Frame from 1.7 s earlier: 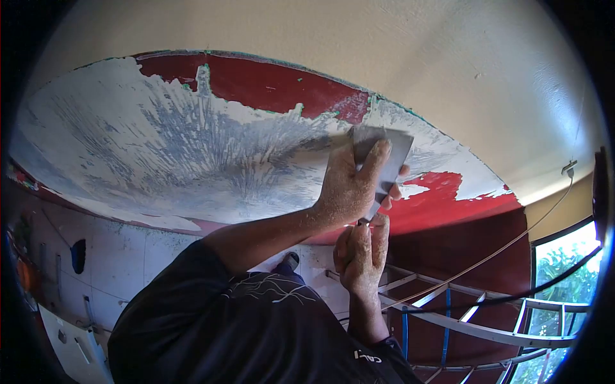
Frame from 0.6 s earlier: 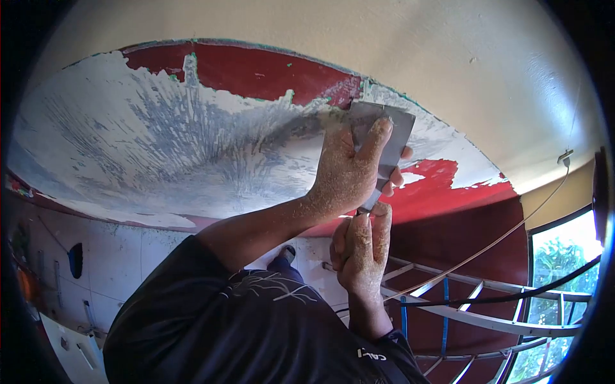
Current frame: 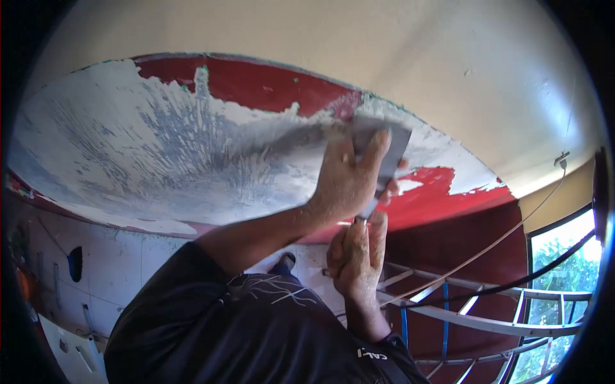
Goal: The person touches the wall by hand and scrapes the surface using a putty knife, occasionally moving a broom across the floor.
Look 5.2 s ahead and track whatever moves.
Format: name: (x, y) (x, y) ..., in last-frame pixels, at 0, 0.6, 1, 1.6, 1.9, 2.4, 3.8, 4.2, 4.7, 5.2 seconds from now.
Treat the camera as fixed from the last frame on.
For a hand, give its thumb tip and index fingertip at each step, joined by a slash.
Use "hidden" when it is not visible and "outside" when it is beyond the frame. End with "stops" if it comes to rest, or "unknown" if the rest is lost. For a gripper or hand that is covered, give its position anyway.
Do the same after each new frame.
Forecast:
metal putty knife: (378, 168) (381, 161) (381, 166) (385, 168) (387, 163) (387, 164) (377, 155) (420, 177) (436, 179) (378, 229)
left hand: (393, 128)/(398, 144) (396, 127)/(402, 143) (397, 124)/(403, 141) (403, 128)/(407, 143) (404, 123)/(408, 139) (407, 125)/(409, 140) (396, 119)/(403, 137) (314, 197)/(317, 187) (225, 211)/(228, 205) (370, 113)/(393, 97)
right hand: (362, 222)/(359, 208) (360, 220)/(356, 210) (361, 221)/(360, 207) (366, 222)/(362, 210) (366, 218)/(362, 205) (366, 219)/(363, 207) (358, 214)/(360, 192) (412, 211)/(410, 202) (420, 213)/(417, 202) (374, 260)/(376, 253)

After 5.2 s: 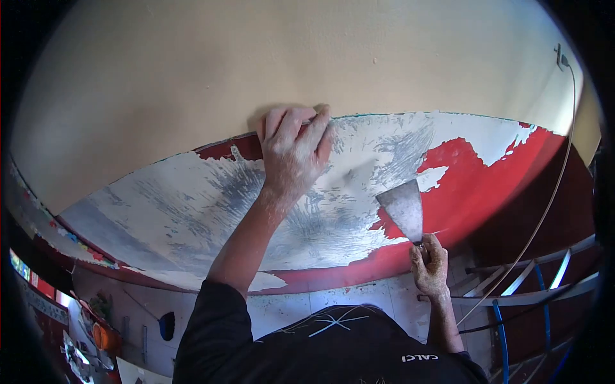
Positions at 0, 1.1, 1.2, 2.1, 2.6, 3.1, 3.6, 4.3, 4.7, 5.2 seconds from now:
metal putty knife: (408, 219) (450, 248) (449, 250) (444, 257) (449, 260) (452, 264) (455, 270) (417, 268) (280, 268) (214, 280)
left hand: (325, 131)/(326, 114) (313, 129)/(308, 125) (308, 129)/(303, 125) (320, 135)/(321, 121) (297, 132)/(297, 128) (317, 135)/(317, 127) (297, 148)/(287, 149) (320, 289)/(315, 288) (260, 310)/(252, 309) (219, 292)/(218, 289)
right hand: (413, 248)/(415, 241) (455, 278)/(455, 271) (455, 279)/(455, 272) (452, 285)/(450, 278) (456, 289)/(455, 282) (458, 292)/(457, 285) (460, 298)/(460, 290) (419, 296)/(418, 289) (292, 300)/(298, 295) (227, 308)/(232, 302)

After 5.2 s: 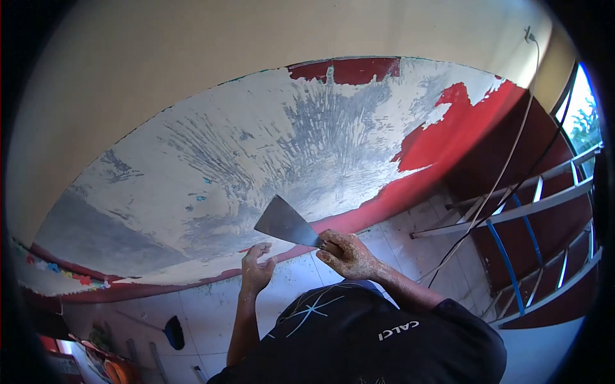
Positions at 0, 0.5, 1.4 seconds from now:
metal putty knife: (293, 228) (301, 223) (409, 140)
left hand: (275, 253)/(272, 251) (287, 239)/(291, 232) (386, 134)/(390, 117)
right hand: (321, 253)/(323, 245) (319, 242)/(310, 222) (430, 157)/(415, 149)

